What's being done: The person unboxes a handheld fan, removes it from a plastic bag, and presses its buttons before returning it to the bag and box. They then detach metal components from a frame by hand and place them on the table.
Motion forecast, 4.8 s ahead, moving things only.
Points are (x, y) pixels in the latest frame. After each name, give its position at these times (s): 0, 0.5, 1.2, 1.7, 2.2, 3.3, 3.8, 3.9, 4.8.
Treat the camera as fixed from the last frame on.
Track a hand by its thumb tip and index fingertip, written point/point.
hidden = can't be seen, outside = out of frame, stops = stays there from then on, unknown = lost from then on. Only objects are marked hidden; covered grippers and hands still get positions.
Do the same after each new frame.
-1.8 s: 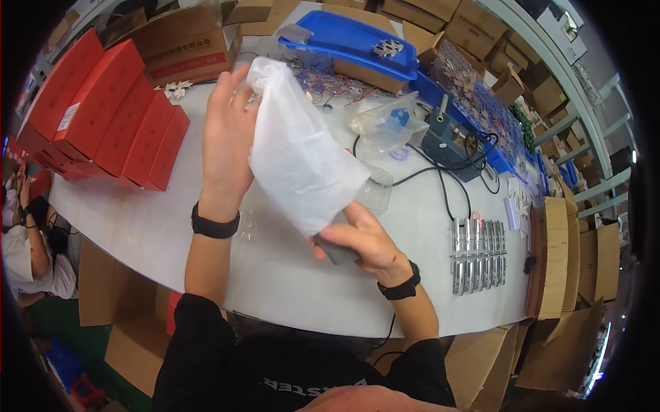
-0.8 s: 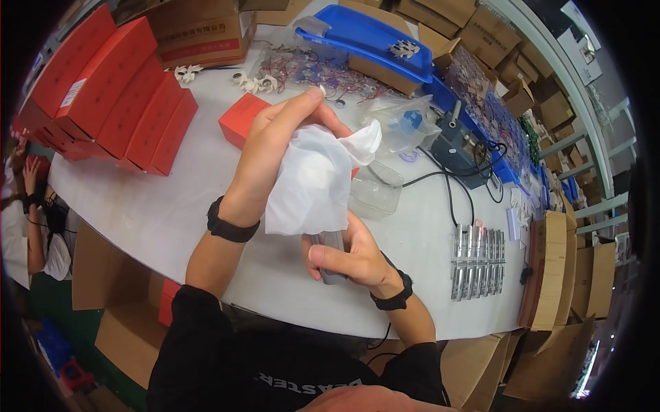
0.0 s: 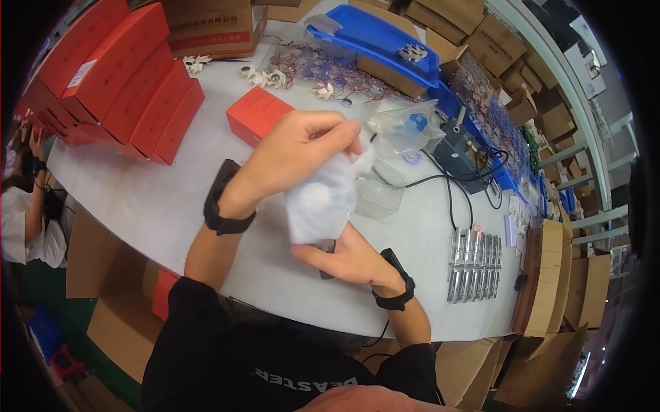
gray handheld fan: (324, 227) (316, 243) (325, 254) (313, 252) (316, 250) (324, 261) (324, 256) stops
white plastic bag: (325, 196) (301, 235) (295, 192) (290, 188) (295, 214) (292, 194) (294, 194) (293, 195) (283, 193)
left hand: (351, 126)/(350, 145) (302, 231)/(306, 216) (305, 250)/(322, 226) (296, 250)/(320, 221) (286, 248)/(312, 216) (305, 255)/(321, 225) (311, 255)/(322, 232) (310, 253)/(322, 231) (319, 255)/(333, 231)
right hand: (296, 249)/(292, 216) (316, 260)/(330, 237) (332, 255)/(336, 247) (328, 250)/(336, 249) (334, 249)/(337, 247) (330, 256)/(336, 254) (326, 261)/(337, 253) (326, 262)/(337, 252) (339, 266)/(343, 256)

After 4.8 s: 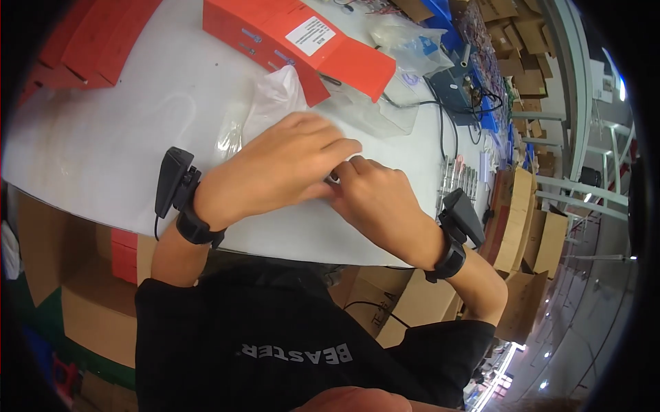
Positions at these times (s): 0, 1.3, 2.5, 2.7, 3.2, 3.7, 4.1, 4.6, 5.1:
gray handheld fan: (333, 179) (334, 180) (337, 183) (336, 181) (335, 184) (329, 186) (330, 184) (357, 188) (363, 183)
white plastic bag: (276, 103) (273, 96) (272, 94) (271, 94) (272, 95) (266, 97) (264, 97) (248, 98) (260, 100)
silver fan button cover: hidden hidden hidden hidden hidden (330, 189) (329, 185) (420, 202) hidden
left hand: (323, 181)/(349, 152) (318, 180)/(326, 166) (324, 184)/(328, 168) (322, 183)/(328, 168) (327, 185)/(329, 171) (320, 190)/(328, 174) (317, 193)/(330, 170) (302, 188)/(319, 159) (303, 173)/(318, 146)
right hand: (341, 192)/(346, 180) (341, 192)/(353, 197) (349, 203)/(353, 197) (347, 207)/(349, 200) (350, 211)/(351, 204) (344, 211)/(349, 193) (340, 205)/(348, 187) (423, 220)/(426, 209) (514, 214)/(515, 213)

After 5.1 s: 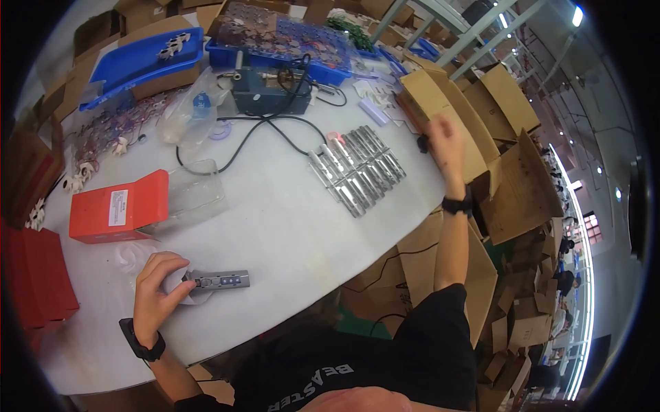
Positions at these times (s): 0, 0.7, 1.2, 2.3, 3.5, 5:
white plastic bag: (142, 262) (151, 285) stops
silver sprue frame: (357, 169) (353, 165) (350, 163) (270, 167) (188, 211) (151, 172)
left hand: (190, 288)/(181, 267) (167, 292)/(158, 278) (347, 259)/(355, 252) (260, 202)/(243, 157) (143, 246)/(150, 219) (92, 203)/(103, 188)
right hand: (431, 123)/(434, 119) (319, 156)/(314, 134) (328, 185)/(323, 160) (298, 102)/(317, 72) (241, 197)/(224, 182) (245, 161)/(260, 168)

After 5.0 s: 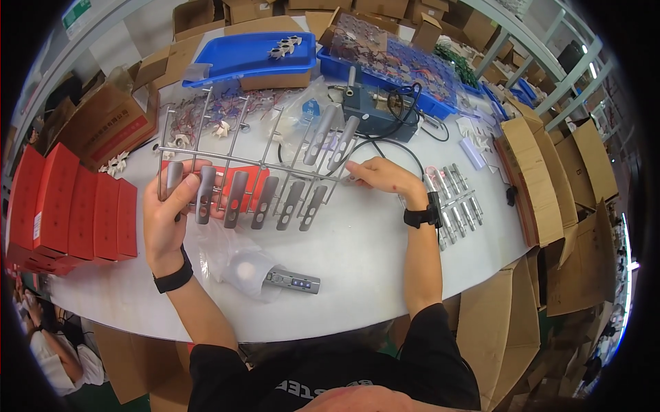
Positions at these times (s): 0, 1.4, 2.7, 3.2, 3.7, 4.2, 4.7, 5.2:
silver sprue frame: (258, 165) (262, 208) (253, 170) (261, 202) (268, 152) (246, 107) (275, 166) (250, 110)
silver two-hole cover plate: (173, 180) hidden (170, 186) (194, 204) (190, 175) (168, 174) (210, 191) (177, 174)
silver two-hole cover plate: (205, 194) hidden (201, 200) (221, 224) (221, 188) (196, 167) (243, 199) (205, 167)
silver two-hole cover plate: (235, 199) hidden (234, 208) (248, 237) (252, 193) (227, 158) (271, 204) (234, 159)
silver two-hole cover plate: (265, 202) hidden (265, 213) (270, 243) (281, 196) (260, 148) (294, 206) (268, 150)
silver two-hole cover plate: (290, 205) hidden (294, 218) (289, 247) (306, 199) (294, 140) (314, 209) (302, 145)
silver two-hole cover plate: (312, 207) hidden (318, 223) (304, 251) (327, 202) (326, 134) (334, 210) (340, 147)
silver two-hole cover plate: (343, 142) hidden (354, 151) hidden hidden hidden hidden hidden
silver two-hole cover plate: (321, 134) hidden (354, 191) (354, 191) (354, 191) (354, 191) hidden hidden
left hand: (190, 175)/(202, 164) (207, 205)/(216, 191) (184, 176)/(198, 166) (213, 206)/(224, 194) (205, 163)/(214, 154) (173, 153)/(184, 143) (220, 180)/(226, 163) (181, 153)/(189, 139)
right hand: (346, 174)/(357, 183) (337, 199)/(333, 185) (355, 165)/(357, 149) (349, 216)/(341, 203) (361, 140)/(365, 129) (341, 157)/(349, 130) (342, 213)/(328, 205) (333, 172)/(329, 151)

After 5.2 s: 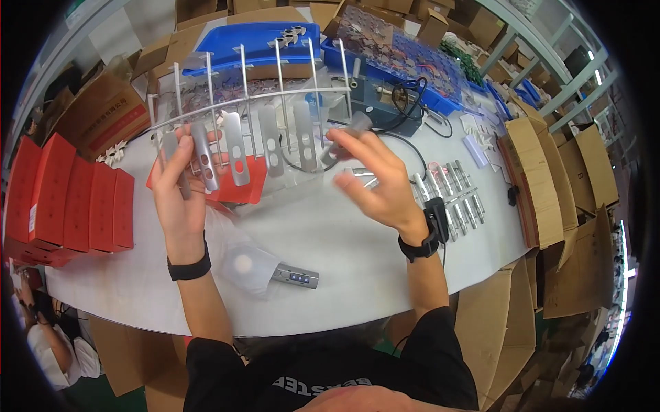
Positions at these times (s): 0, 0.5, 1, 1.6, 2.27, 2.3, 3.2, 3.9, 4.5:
silver sprue frame: (253, 98) (220, 87) (280, 106) (282, 89) (289, 99) (289, 99) (261, 81) (302, 121) (260, 82)
silver two-hole cover plate: (175, 163) (157, 170) (216, 176) (224, 175) (250, 186) (252, 187) (232, 177) (290, 185) (269, 174)
silver two-hole cover plate: (204, 157) (189, 156) (259, 167) (251, 155) (278, 164) (281, 164) (257, 151) (301, 158) (276, 140)
silver two-hole cover plate: (235, 148) (221, 141) (295, 151) (285, 141) (305, 142) (308, 142) (281, 126) (318, 140) hidden
silver two-hole cover plate: (270, 140) (256, 125) (325, 133) (318, 124) (329, 120) (331, 120) (349, 176) hidden hidden
silver two-hole cover plate: (305, 136) (290, 113) (348, 116) (347, 131) hidden hidden hidden hidden hidden
left hand: (180, 141)/(189, 127) (160, 147)/(165, 132) (246, 169)/(240, 141) (237, 152)/(234, 131) (259, 163)/(256, 142) (264, 165)/(259, 144) (237, 147)/(232, 133) (298, 173)/(284, 141) (241, 145)/(233, 122)
right hand: (337, 164)/(333, 142) (358, 180)/(359, 156) (354, 138)/(340, 143) (369, 156)/(357, 153) (344, 148)/(332, 154) (344, 148)/(333, 154) (358, 168)/(369, 182) (323, 159)/(338, 159) (364, 164)/(381, 172)

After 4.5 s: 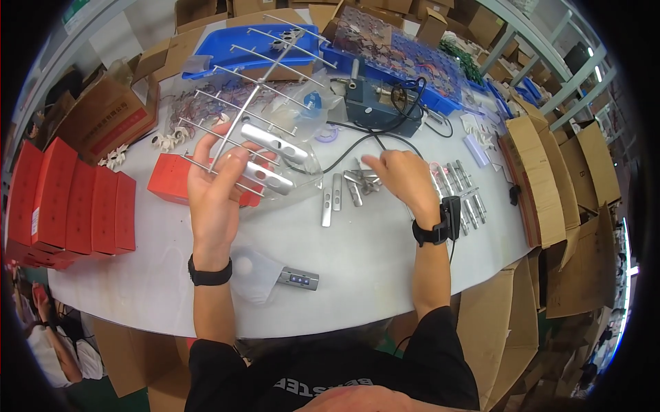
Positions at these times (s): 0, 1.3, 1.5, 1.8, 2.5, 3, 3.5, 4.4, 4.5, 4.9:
silver sprue frame: (258, 85) (262, 78) (282, 79) (262, 76) (262, 80) (229, 83) (261, 87) (564, 206) (572, 192) hidden
silver two-hole cover plate: (268, 177) (304, 161) (302, 164) (302, 152) (325, 139) (347, 146) stops
left hand: (240, 149)/(232, 126) (258, 156)/(253, 135) (272, 163)/(265, 142) (272, 163)/(264, 141) (277, 163)/(266, 145) (251, 164)/(240, 145) (292, 222)/(282, 178) (248, 327)/(241, 313) (248, 326)/(239, 313) (248, 334)/(239, 322)
right hand: (363, 166)/(381, 173) (345, 157)/(341, 168) (323, 172)/(317, 173) (322, 163)/(327, 152) (347, 149)/(341, 145) (362, 170)/(364, 147) (331, 233)/(330, 200) (523, 272)/(555, 243) (563, 235)/(586, 211) unknown

